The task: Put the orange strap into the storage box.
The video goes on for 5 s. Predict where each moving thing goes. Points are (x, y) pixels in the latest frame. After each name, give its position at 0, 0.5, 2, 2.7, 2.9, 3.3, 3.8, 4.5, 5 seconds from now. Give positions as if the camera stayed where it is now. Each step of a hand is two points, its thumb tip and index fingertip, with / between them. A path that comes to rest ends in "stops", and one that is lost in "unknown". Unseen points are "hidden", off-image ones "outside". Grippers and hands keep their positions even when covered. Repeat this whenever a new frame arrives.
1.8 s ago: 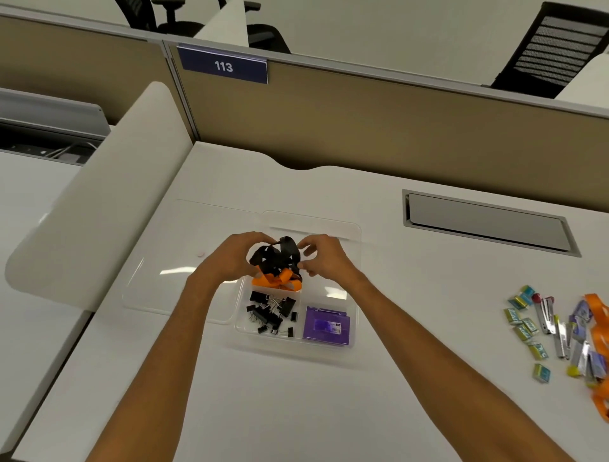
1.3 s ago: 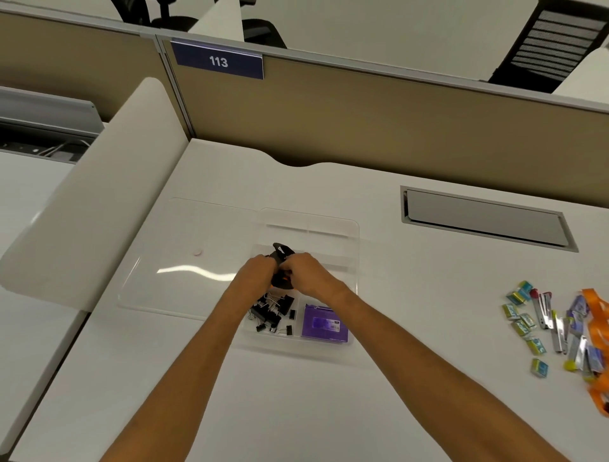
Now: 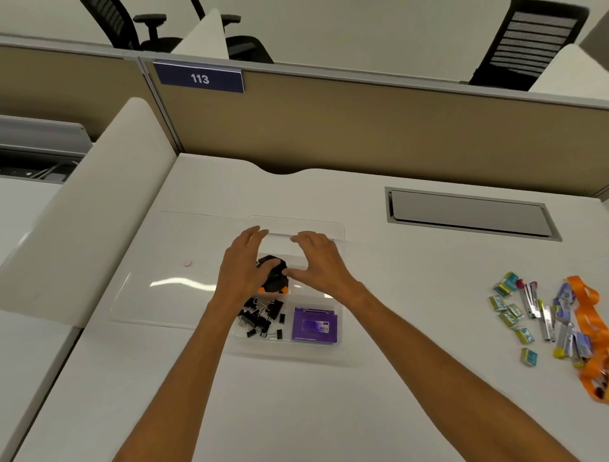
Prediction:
orange strap: (588, 327) (588, 327) (584, 343) outside outside outside (555, 294) (463, 296) (334, 270)
left hand: (278, 261)/(266, 233) (378, 282)/(355, 254) (529, 337)/(479, 301) (567, 320)/(536, 284) outside/(577, 282) outside/(563, 276) (517, 276)/(538, 286) (476, 279)/(478, 269) (334, 254)/(341, 248)
right hand: (287, 271)/(297, 240) (392, 282)/(404, 260) (587, 326)/(596, 327) outside outside outside (587, 284)/(580, 265) (473, 281)/(476, 270) (345, 270)/(347, 250)

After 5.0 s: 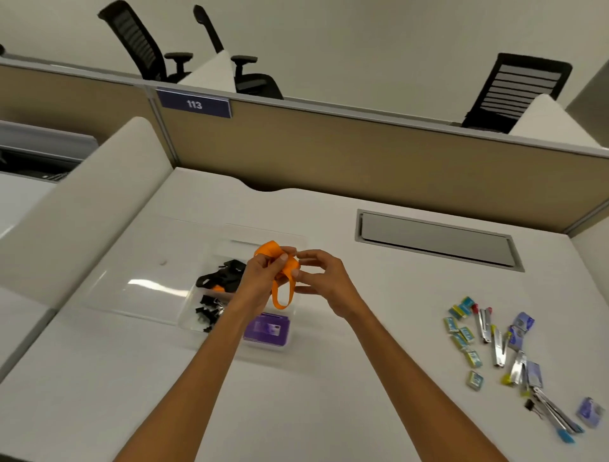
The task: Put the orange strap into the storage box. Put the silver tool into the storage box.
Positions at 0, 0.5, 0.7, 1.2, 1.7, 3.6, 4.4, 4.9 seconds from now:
orange strap: (281, 271) (233, 269) (239, 274) (238, 282) (239, 279) (249, 280) (224, 275) (224, 275)
left hand: (281, 257)/(289, 252) (229, 257)/(237, 256) (225, 271)/(232, 267) (201, 300)/(221, 267) (214, 269)/(218, 267) unknown
right hand: (287, 271)/(294, 254) (233, 265)/(236, 261) (248, 272)/(244, 268) (236, 276)/(231, 261) (235, 287)/(233, 283) (249, 281)/(254, 261) (436, 331)/(458, 311) (509, 361)/(530, 346)

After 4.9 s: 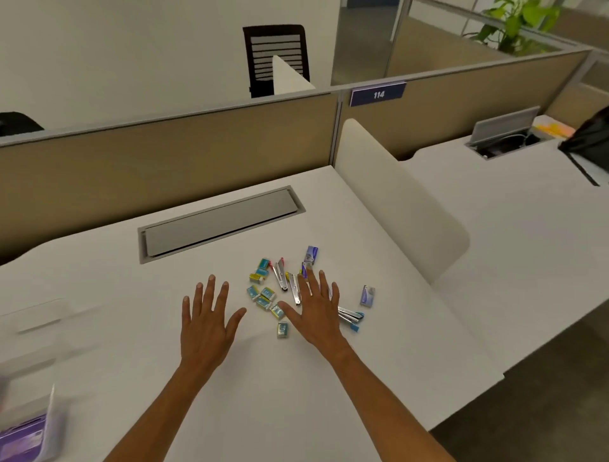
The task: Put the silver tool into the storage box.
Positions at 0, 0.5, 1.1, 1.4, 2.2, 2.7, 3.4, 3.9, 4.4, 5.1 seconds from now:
silver stapler with pink tip: (279, 274) (279, 274) (280, 273) (279, 269) (275, 262) (250, 272) (46, 349) (43, 383) (29, 395) (29, 395)
silver stapler with blue tip: (348, 317) (339, 312) (345, 311) (339, 296) (311, 294) (326, 295) (218, 340) (174, 360) (57, 349) (12, 384)
silver stapler with yellow tip: (312, 298) (312, 298) (312, 298) (312, 298) (306, 298) (306, 299) (194, 349) (146, 371) (31, 371) (6, 383)
left hand: (241, 310)/(222, 285) (271, 299)/(255, 280) (282, 284)/(273, 279) (283, 272)/(272, 272) (283, 263)/(268, 255) (242, 268)/(249, 263) (42, 363)/(44, 338) (18, 394)/(41, 374) outside outside
right hand: (281, 302)/(301, 276) (339, 321)/(347, 308) (351, 318)/(353, 316) (335, 300)/(335, 304) (302, 304)/(319, 295) (303, 302)/(314, 308) (182, 350)/(190, 356) (132, 377)/(145, 384) (13, 384)/(37, 378) (22, 382)/(17, 371)

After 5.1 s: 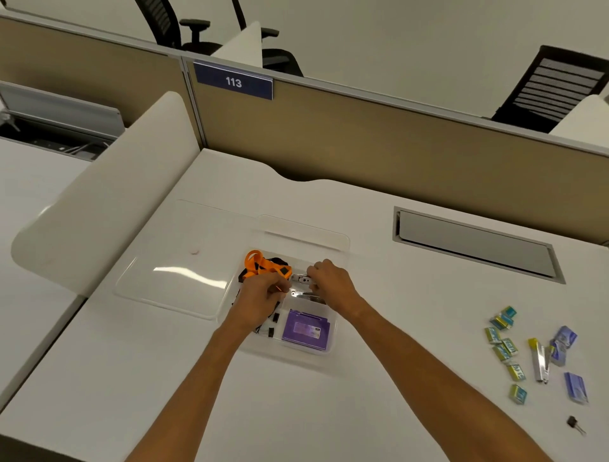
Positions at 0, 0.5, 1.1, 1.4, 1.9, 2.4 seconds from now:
silver stapler with blue tip: (304, 282) (308, 283) (316, 288) stops
silver stapler with yellow tip: (301, 278) (306, 278) (317, 279) stops
left hand: (280, 295)/(288, 287) (285, 298)/(292, 289) (291, 295)/(295, 287) (331, 288)/(322, 267) (425, 323)/(404, 286) (470, 349)/(450, 312)
right hand: (315, 286)/(314, 276) (318, 285)/(317, 276) (337, 283)/(339, 266) (390, 295)/(396, 286) (464, 345)/(483, 325) (541, 373)/(562, 369)

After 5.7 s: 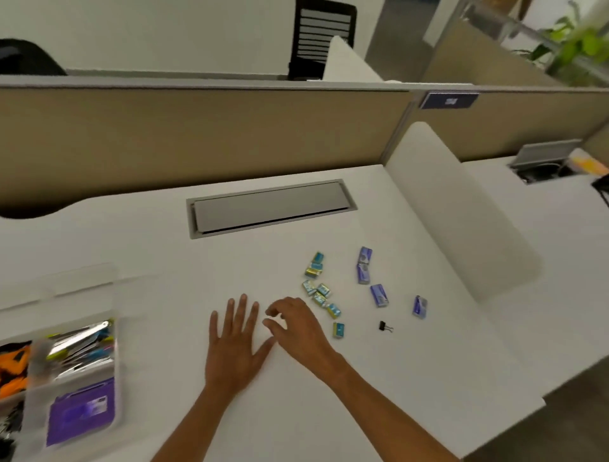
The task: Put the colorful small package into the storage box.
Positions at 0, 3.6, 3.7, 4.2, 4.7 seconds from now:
left hand: (266, 337)/(250, 305) (270, 337)/(252, 304) (269, 337)/(251, 303) (298, 315)/(277, 290) (325, 307)/(306, 280)
right hand: (267, 318)/(269, 313) (287, 302)/(290, 294) (314, 307)/(320, 296) (331, 341)/(341, 319) (339, 317)/(344, 302)

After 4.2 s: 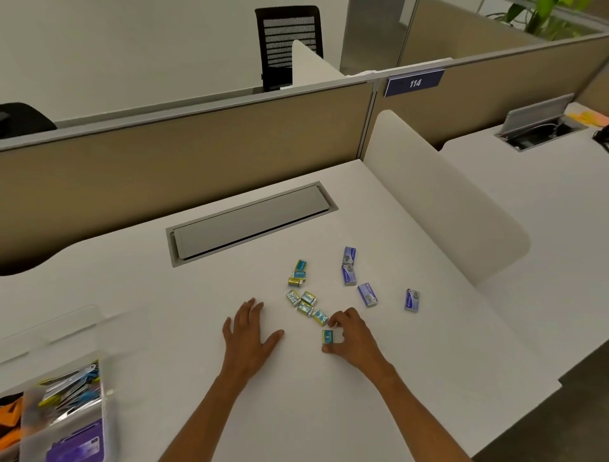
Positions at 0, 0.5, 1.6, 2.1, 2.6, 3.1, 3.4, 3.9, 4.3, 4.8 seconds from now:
bunch of small teal and yellow packages: (311, 310) (311, 306) (306, 302) (292, 298) (284, 298) (239, 304) (159, 319) (8, 361) outside hidden
left hand: (281, 329)/(261, 305) (311, 315)/(290, 290) (302, 321)/(293, 303) (288, 301)/(277, 290) (263, 285)/(274, 281) (194, 297)/(224, 284) (103, 323)/(144, 300) outside outside outside
right hand: (320, 350)/(329, 326) (326, 324)/(329, 308) (312, 305)/(316, 289) (306, 302)/(310, 287) (294, 298)/(291, 291) (271, 279)/(242, 287) (193, 285)/(164, 301) (21, 317)/(6, 344) outside (5, 323)/(14, 334)

